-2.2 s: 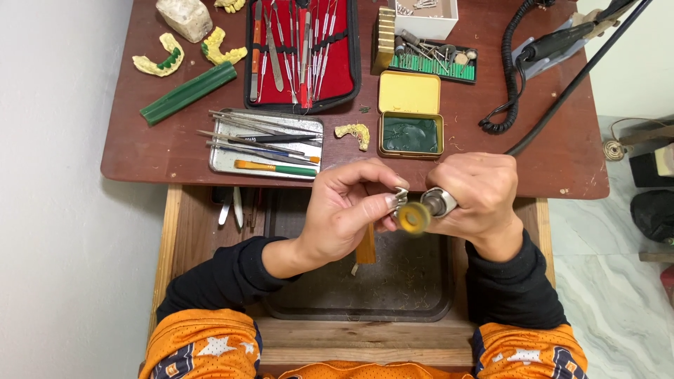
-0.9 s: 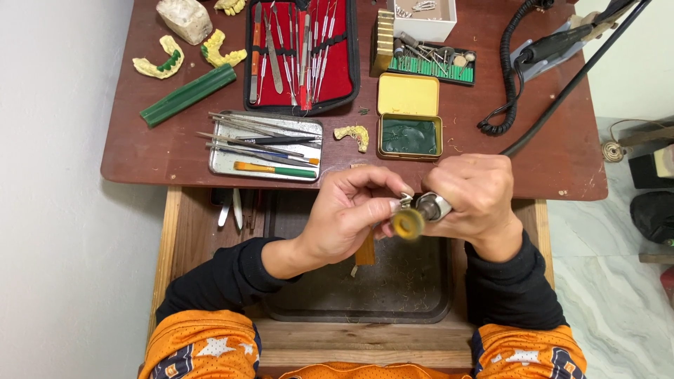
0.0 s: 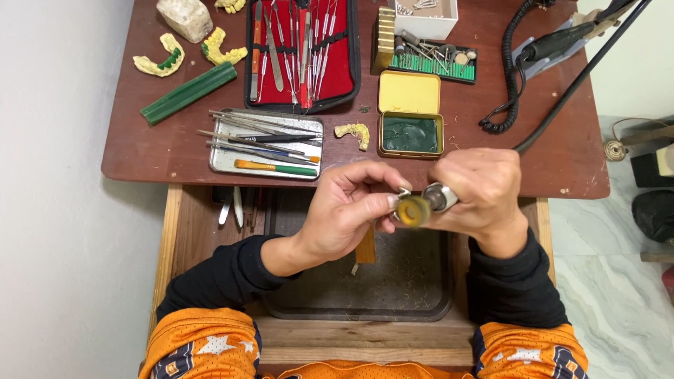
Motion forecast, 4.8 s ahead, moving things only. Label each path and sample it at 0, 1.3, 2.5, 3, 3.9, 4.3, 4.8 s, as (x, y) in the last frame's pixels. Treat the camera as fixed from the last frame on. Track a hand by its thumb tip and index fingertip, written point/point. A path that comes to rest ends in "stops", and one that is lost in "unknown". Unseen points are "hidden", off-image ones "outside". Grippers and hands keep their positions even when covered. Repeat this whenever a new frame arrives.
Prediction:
left hand: (397, 197)/(404, 181) (389, 201)/(391, 188) (402, 204)/(410, 190) (400, 204)/(411, 191) (401, 203)/(412, 190) (396, 200)/(404, 182) (395, 198)/(396, 188)

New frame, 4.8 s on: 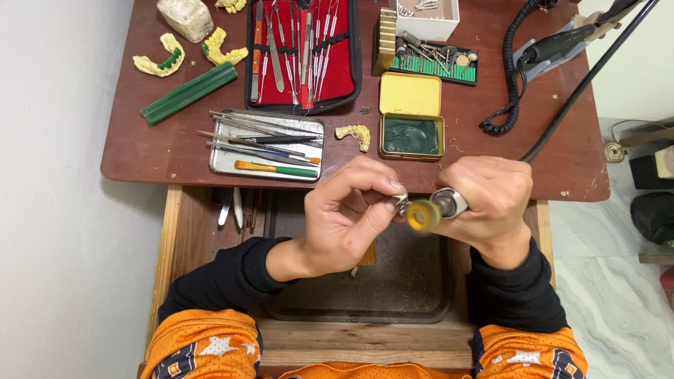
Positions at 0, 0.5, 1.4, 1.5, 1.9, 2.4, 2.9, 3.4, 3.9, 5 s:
silver dental grill: (401, 204) (401, 201) (402, 200) (403, 201) (402, 202) (400, 209) (400, 205) (401, 202) (396, 196) (365, 158)
rotary handpiece with yellow polishing wheel: (448, 203) (440, 202) (442, 200) (440, 205) (442, 203) (455, 201) (451, 203) (441, 205) (461, 200) (475, 195)
left hand: (397, 201)/(398, 190) (396, 200)/(400, 190) (397, 199)/(400, 189) (399, 201)/(400, 191) (396, 201)/(400, 191) (395, 205)/(398, 195) (392, 203)/(392, 191) (395, 200)/(398, 190) (389, 193)/(393, 173) (367, 172)/(359, 146)
right hand: (414, 193)/(447, 200) (411, 188)/(441, 198) (413, 185)/(443, 197) (416, 188)/(443, 202) (413, 186)/(442, 200) (414, 192)/(449, 197) (405, 201)/(443, 199) (405, 200)/(439, 201) (417, 191)/(452, 197) (414, 178)/(470, 189)

